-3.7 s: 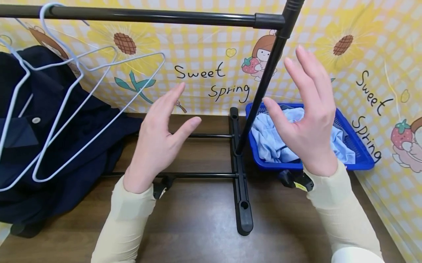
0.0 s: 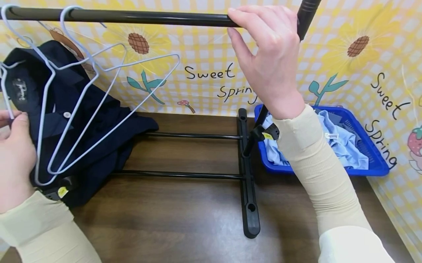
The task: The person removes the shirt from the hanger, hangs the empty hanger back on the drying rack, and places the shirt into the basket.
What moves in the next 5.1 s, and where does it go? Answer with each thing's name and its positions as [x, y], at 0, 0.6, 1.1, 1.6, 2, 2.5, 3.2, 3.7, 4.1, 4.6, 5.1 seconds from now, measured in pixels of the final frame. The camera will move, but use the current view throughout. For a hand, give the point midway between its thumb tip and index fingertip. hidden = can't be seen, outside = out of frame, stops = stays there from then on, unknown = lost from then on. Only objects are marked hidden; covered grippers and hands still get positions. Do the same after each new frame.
navy collared shirt: [71, 128] [51, 81] [55, 73] [71, 91] [94, 117] [107, 120] [118, 123] [132, 129] [159, 135] [184, 144] [200, 160]
light blue wire hanger: [5, 80] hidden hidden [19, 84] hidden hidden [100, 122] [130, 121] [159, 128] [176, 135] [197, 131]
left hand: [17, 116] outside [3, 113] [22, 125] [49, 139] unknown
right hand: [220, 19] [218, 12] stops

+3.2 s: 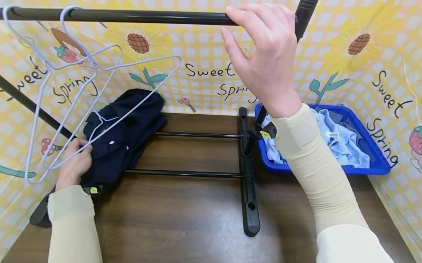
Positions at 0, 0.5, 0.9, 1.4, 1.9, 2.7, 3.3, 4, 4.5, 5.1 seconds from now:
navy collared shirt: [122, 135] [137, 141] [161, 145] [185, 154] [201, 162] [229, 166] [224, 167] stops
light blue wire hanger: [102, 123] [132, 122] [160, 128] [177, 137] [197, 134] [230, 139] [238, 139] [242, 141] stops
left hand: [86, 145] [107, 143] [129, 145] [138, 152] [153, 149] [187, 144] [195, 144] [198, 148] [190, 150] [191, 150]
right hand: [218, 20] [228, 66] [219, 124] [222, 144] [251, 161] [281, 173] [249, 149] [243, 148] stops

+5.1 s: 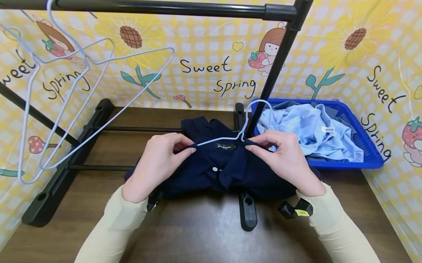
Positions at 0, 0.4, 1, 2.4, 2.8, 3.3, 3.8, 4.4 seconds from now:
light blue wire hanger: [239, 138] [243, 135] [256, 128] [256, 129] [256, 128] [255, 129] [257, 122] [242, 128]
left hand: [188, 147] [193, 150] [178, 148] [168, 141] [169, 141] [167, 140] [175, 145] [187, 133]
right hand: [240, 146] [240, 139] [254, 132] [255, 133] [256, 132] [255, 133] [258, 127] [244, 132]

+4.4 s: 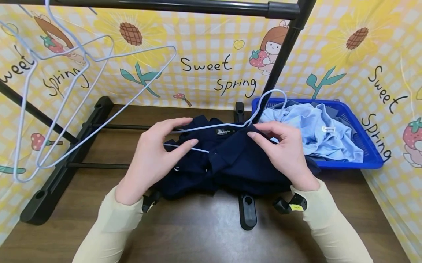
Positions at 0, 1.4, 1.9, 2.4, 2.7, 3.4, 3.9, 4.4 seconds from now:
navy collared shirt: [224, 161] [215, 167] [211, 166] stops
light blue wire hanger: [243, 127] [203, 139] [168, 136] [139, 134] [139, 132] [155, 140] [118, 142] [91, 143]
left hand: [187, 132] [200, 128] [165, 115] [132, 110] [130, 109] [143, 122] [107, 126] [74, 128]
right hand: [244, 131] [215, 142] [220, 144] [226, 143] [225, 148] [225, 151] [224, 139] [230, 98]

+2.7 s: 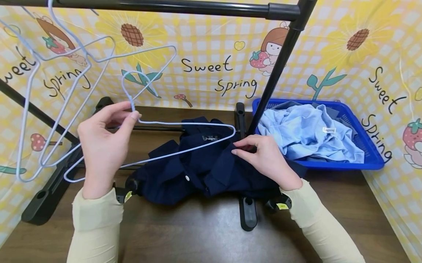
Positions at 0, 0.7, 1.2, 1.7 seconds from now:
light blue wire hanger: [140, 133] [156, 141] [119, 142] [92, 143]
left hand: [131, 109] [144, 123] [108, 127] [75, 128]
right hand: [226, 149] [225, 152] [225, 140] [231, 99]

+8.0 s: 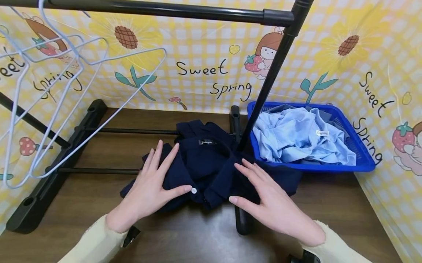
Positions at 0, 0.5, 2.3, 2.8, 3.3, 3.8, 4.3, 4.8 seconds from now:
navy collared shirt: [206, 169] [200, 161] [205, 146] [350, 83] [320, 125] [306, 137] [305, 136] [311, 135]
left hand: [178, 165] [177, 151] [192, 133] [313, 116] [298, 115] [276, 140] [277, 136] [279, 132]
right hand: [225, 178] [213, 159] [211, 137] unknown

